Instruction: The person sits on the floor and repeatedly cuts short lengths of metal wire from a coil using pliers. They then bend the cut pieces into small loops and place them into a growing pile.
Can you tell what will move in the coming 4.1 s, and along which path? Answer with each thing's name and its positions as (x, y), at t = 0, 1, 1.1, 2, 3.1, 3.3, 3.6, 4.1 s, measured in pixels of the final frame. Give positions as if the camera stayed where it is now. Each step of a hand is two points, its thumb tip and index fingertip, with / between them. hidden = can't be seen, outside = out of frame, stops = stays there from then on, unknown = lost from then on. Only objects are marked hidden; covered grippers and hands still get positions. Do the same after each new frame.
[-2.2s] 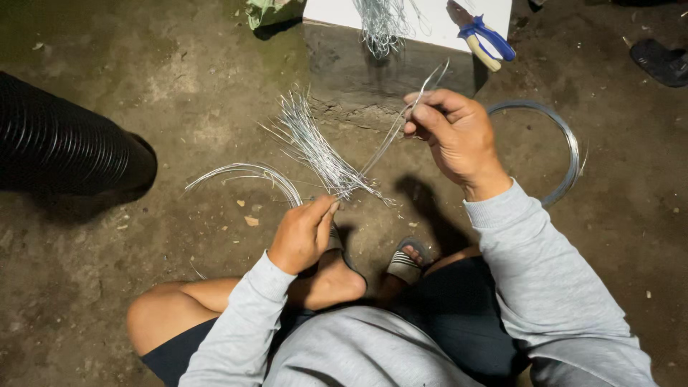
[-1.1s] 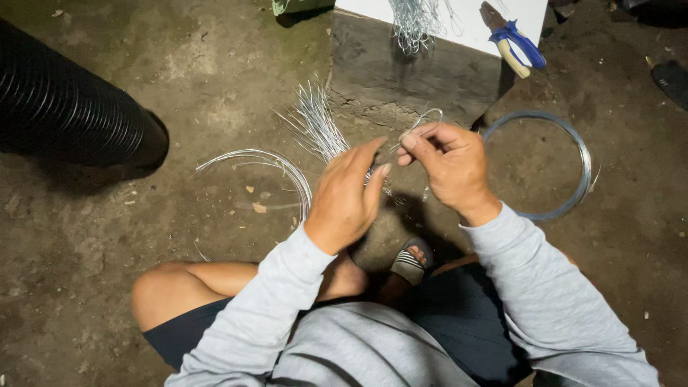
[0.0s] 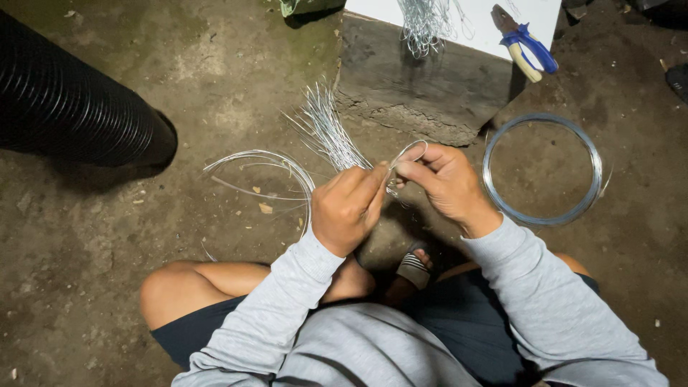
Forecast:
thin looped silver wire: (389, 166) (390, 169) (390, 170) (384, 172) (393, 202) (387, 189) (379, 180) (381, 187)
left hand: (384, 180)/(386, 163) (381, 179)/(382, 172) (381, 180)/(382, 173) (381, 181)/(379, 169) (383, 210)/(390, 198) (377, 197)/(381, 188) (368, 184)/(370, 173) (371, 197)/(374, 190)
right hand: (403, 163)/(398, 164) (406, 169)/(411, 162) (406, 170)/(411, 163) (388, 187)/(388, 180) (401, 191)/(396, 198) (398, 196)/(389, 194) (391, 193)/(383, 190) (393, 200)/(399, 196)

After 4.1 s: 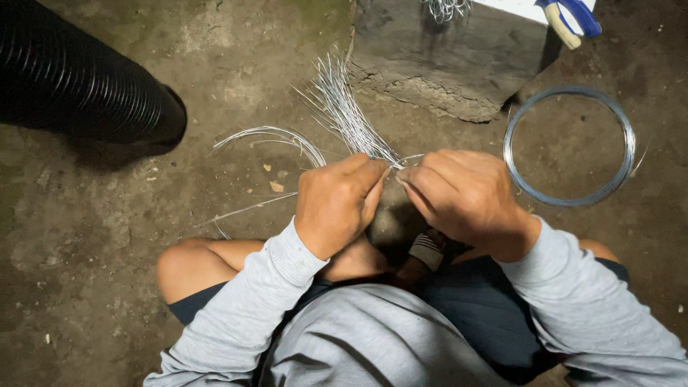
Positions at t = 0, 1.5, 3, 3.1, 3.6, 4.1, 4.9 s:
thin looped silver wire: (392, 168) (395, 192) (396, 204) (396, 207) (375, 178) (374, 178) (374, 199)
left hand: (382, 179)/(385, 170) (392, 200)/(387, 196) (386, 210)/(391, 203) (385, 212)/(391, 206) (363, 187)/(368, 178) (366, 185)/(365, 179) (366, 205)/(369, 201)
right hand: (405, 181)/(412, 177) (410, 193)/(418, 185) (399, 189)/(400, 187) (393, 192)/(392, 194) (386, 190)/(380, 195) (383, 192)/(389, 187) (384, 194)/(379, 196)

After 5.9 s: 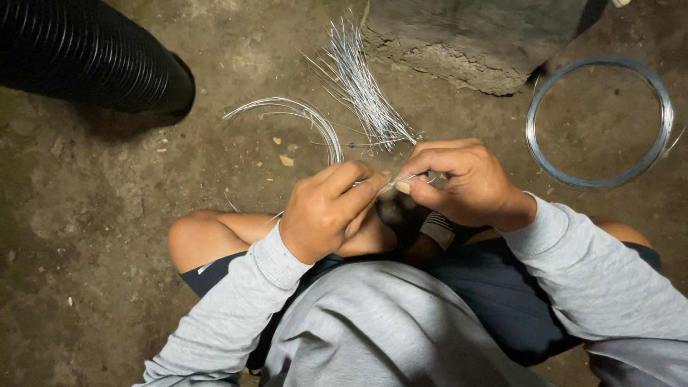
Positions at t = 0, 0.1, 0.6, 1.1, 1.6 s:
left hand: (374, 198)/(385, 180) (381, 195)/(386, 183) (392, 194)/(399, 197) (391, 193)/(389, 177) (387, 193)/(388, 183)

